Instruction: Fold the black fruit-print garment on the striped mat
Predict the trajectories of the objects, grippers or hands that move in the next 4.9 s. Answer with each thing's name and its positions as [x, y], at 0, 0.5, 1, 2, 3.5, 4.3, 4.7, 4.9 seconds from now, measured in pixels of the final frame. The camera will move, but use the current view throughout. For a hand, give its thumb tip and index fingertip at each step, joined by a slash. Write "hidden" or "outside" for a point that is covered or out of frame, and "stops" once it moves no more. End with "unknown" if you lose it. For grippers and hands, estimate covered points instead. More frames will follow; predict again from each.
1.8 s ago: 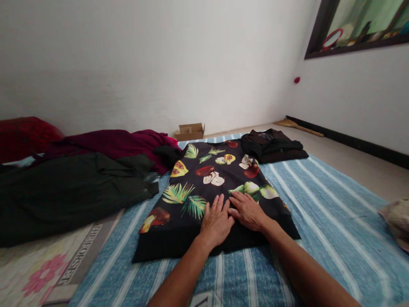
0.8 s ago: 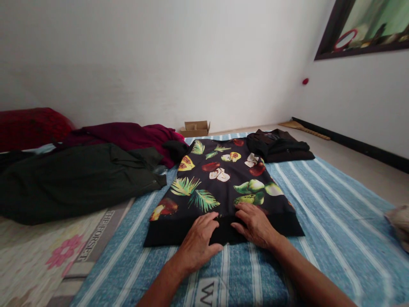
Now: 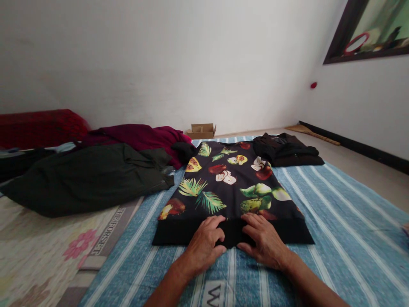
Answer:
left hand: [220, 249]/[224, 245] [213, 248]/[222, 243] [216, 243]/[222, 245] [211, 221]/[204, 206] [225, 201]/[216, 189] [224, 200]/[216, 187] [243, 187]/[239, 179] [250, 190]/[243, 181]
right hand: [240, 244]/[243, 237] [252, 242]/[245, 244] [252, 243]/[247, 246] [246, 242]/[247, 245] [229, 201]/[239, 187] [249, 192]/[262, 181] [251, 189]/[263, 178] [252, 187]/[263, 178]

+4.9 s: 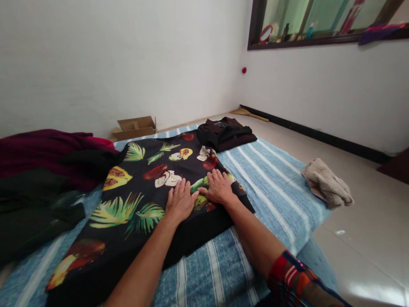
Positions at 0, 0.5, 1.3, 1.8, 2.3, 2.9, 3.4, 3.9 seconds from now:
right hand: [197, 187]/[208, 172] [201, 183]/[212, 170] [204, 183]/[214, 172] [205, 183]/[214, 173] [205, 184]/[214, 174] [210, 170]/[214, 168] [214, 154]/[215, 144] [209, 148]/[206, 145]

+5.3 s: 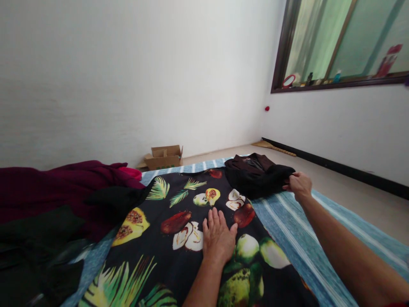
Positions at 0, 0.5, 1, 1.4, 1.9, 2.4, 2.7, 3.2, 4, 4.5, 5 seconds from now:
left hand: [233, 224]/[220, 211] [233, 223]/[219, 211] [237, 218]/[223, 209] [254, 200]/[248, 181] [252, 192]/[253, 178] [251, 197]/[250, 180] [251, 197]/[249, 180] [245, 184]/[245, 186] [248, 191]/[246, 187] [240, 184]/[238, 180] [198, 175]/[197, 171]
right hand: [290, 178]/[287, 173] [263, 217]/[266, 224] [260, 233]/[264, 237] [262, 241]/[270, 244] [264, 246]/[269, 249] [288, 204]/[292, 193] [285, 193]/[282, 190] [262, 202]/[256, 199] [268, 240]/[273, 244] [274, 256]/[274, 258] [250, 266]/[241, 255]

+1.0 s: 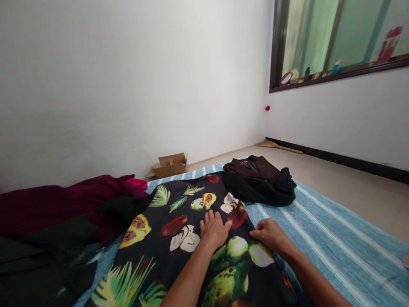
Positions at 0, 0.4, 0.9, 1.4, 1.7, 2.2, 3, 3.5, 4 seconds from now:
left hand: [230, 221]/[218, 212] [249, 203]/[242, 185] [247, 194]/[248, 181] [246, 200]/[245, 183] [246, 200]/[244, 183] [238, 187]/[239, 189] [242, 194]/[240, 191] [232, 188]/[231, 184] [192, 182]/[190, 179]
right hand: [253, 234]/[257, 238] [253, 242]/[260, 245] [254, 247]/[259, 250] [281, 205]/[286, 194] [278, 194]/[276, 191] [253, 205]/[247, 201] [258, 241]/[265, 245] [261, 256]/[262, 258] [234, 265]/[229, 255]

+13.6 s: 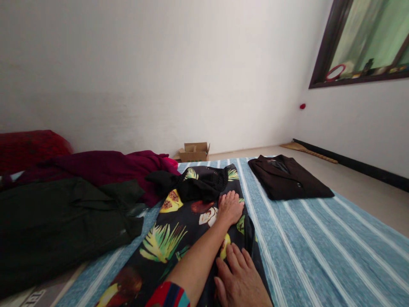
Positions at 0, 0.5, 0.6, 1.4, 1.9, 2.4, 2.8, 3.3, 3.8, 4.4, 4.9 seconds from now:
left hand: [243, 202]/[239, 196] [243, 202]/[239, 196] [243, 202]/[239, 196] [242, 202]/[239, 197] [241, 202]/[239, 198] [242, 202]/[239, 197] [242, 203]/[239, 197] [242, 204]/[239, 198] [241, 204]/[238, 196] [238, 203]/[239, 196] [233, 205]/[235, 206]
right hand: [214, 280]/[215, 261] [216, 280]/[216, 262] [216, 280]/[216, 262] [217, 279]/[216, 260] [217, 280]/[216, 262] [217, 280]/[216, 263] [217, 280]/[216, 263] [218, 282]/[217, 263] [236, 230]/[233, 238] [230, 188]/[224, 186] [227, 189]/[223, 189]

